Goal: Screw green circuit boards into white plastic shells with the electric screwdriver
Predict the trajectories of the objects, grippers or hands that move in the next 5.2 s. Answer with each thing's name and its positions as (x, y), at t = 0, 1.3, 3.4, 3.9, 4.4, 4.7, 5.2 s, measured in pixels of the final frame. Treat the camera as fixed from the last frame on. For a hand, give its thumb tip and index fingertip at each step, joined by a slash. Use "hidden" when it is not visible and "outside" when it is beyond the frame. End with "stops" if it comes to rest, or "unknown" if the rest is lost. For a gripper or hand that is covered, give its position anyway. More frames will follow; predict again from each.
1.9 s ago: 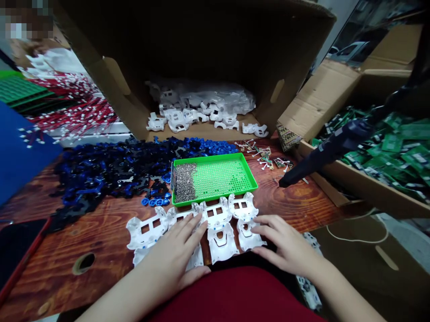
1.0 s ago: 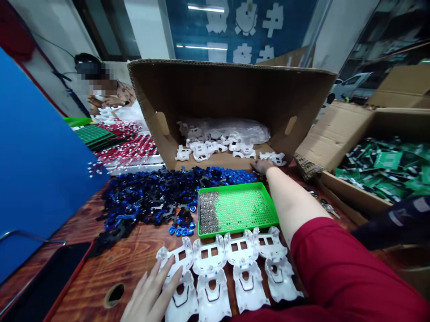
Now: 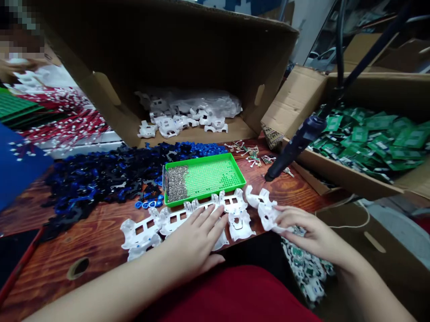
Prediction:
green circuit board: hidden hidden (148, 246) (101, 245) (86, 251) (87, 254) (92, 254)
green circuit board: hidden hidden (204, 215) (185, 204) (203, 179) (201, 175) (208, 179)
left hand: (221, 259)/(226, 219) (223, 241)/(235, 205) (154, 255)/(148, 220) (119, 242)/(113, 233) (84, 249)/(81, 257) (79, 259)/(79, 259) (100, 252)/(91, 255)
right hand: (285, 232)/(281, 230) (344, 144)/(350, 141) (215, 229)/(209, 222) (204, 202)/(194, 206) (213, 175)/(208, 178) (193, 177)/(205, 175) (210, 184)/(212, 180)

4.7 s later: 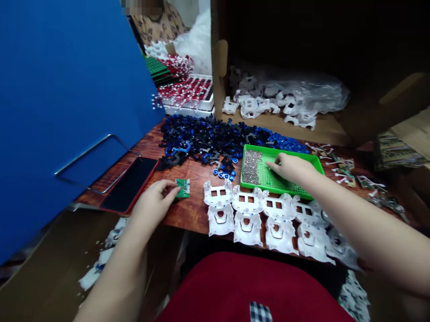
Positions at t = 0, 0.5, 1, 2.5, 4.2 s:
green circuit board: (182, 188) (183, 190) (189, 181) (221, 190) (215, 188)
green circuit board: (275, 164) (281, 170) (270, 182) (240, 199) (242, 199)
left hand: (179, 189)/(177, 188) (191, 191)/(183, 189) (188, 188)/(188, 187) (215, 197)/(214, 205) (236, 215)/(226, 195)
right hand: (268, 162)/(277, 165) (283, 176)/(284, 173) (277, 191)/(276, 189) (258, 208)/(251, 206) (244, 223)/(243, 203)

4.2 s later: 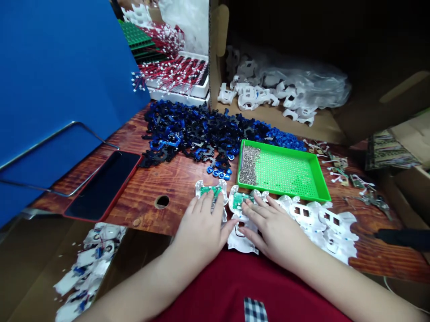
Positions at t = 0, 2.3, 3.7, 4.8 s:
green circuit board: (241, 202) (252, 196) stops
green circuit board: hidden outside (275, 222) (274, 203)
green circuit board: hidden outside (313, 246) (332, 305)
right hand: (242, 229)/(240, 206) outside (326, 240)/(313, 221) outside/(310, 294)

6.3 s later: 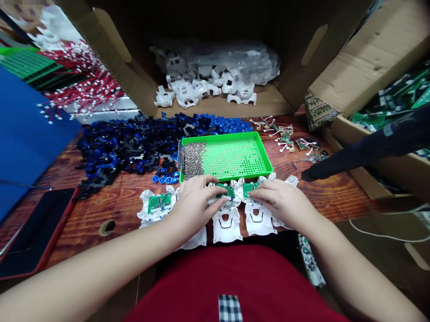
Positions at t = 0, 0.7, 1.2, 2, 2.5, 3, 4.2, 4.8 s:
left hand: (224, 199)/(225, 194) (223, 202)/(223, 206) (226, 200)/(221, 206) (224, 203)/(222, 209) (223, 206)/(223, 208) (223, 204)/(223, 204) (229, 247)/(229, 237) (230, 245)/(231, 235)
right hand: (256, 199)/(250, 197) (250, 206)/(248, 199) (253, 207)/(250, 197) (252, 211)/(248, 198) (252, 211)/(249, 197) (236, 199)/(237, 202) (222, 199)/(227, 199) (227, 201)/(228, 203)

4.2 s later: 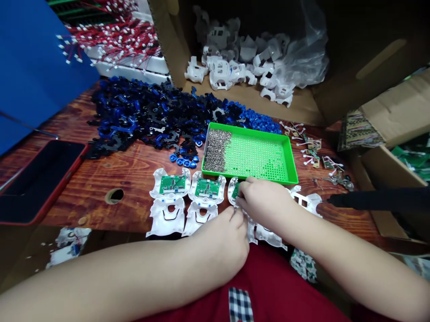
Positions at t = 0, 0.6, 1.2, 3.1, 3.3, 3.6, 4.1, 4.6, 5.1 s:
green circuit board: hidden hidden hidden hidden (381, 250) (308, 203) (299, 198) (298, 198) (295, 199)
left hand: (240, 246)/(240, 237) (242, 245)/(243, 234) (242, 244)/(243, 232) (284, 251)/(296, 214) (296, 253)/(308, 220) (300, 253)/(308, 218) (302, 250)/(304, 219) (309, 246)/(305, 219) (305, 238)/(304, 219)
right hand: (241, 197)/(245, 197) (248, 200)/(246, 202) (248, 213)/(245, 201) unknown

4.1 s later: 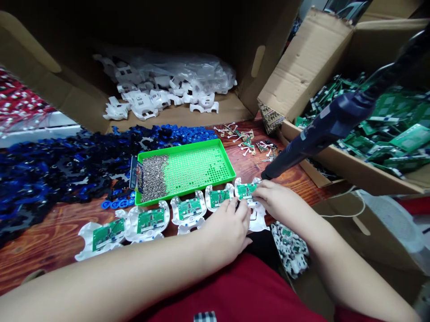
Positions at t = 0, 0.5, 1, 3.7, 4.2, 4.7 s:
small blue plastic button: hidden hidden hidden (181, 197) (207, 221) (200, 226)
left hand: (254, 240)/(251, 210) (260, 233)/(253, 209) (255, 227)/(254, 208) unknown
right hand: (255, 197)/(254, 200) (262, 196)/(259, 199) (257, 196)/(253, 196) (181, 201)/(180, 191) (209, 227)/(208, 218) (204, 231)/(201, 225)

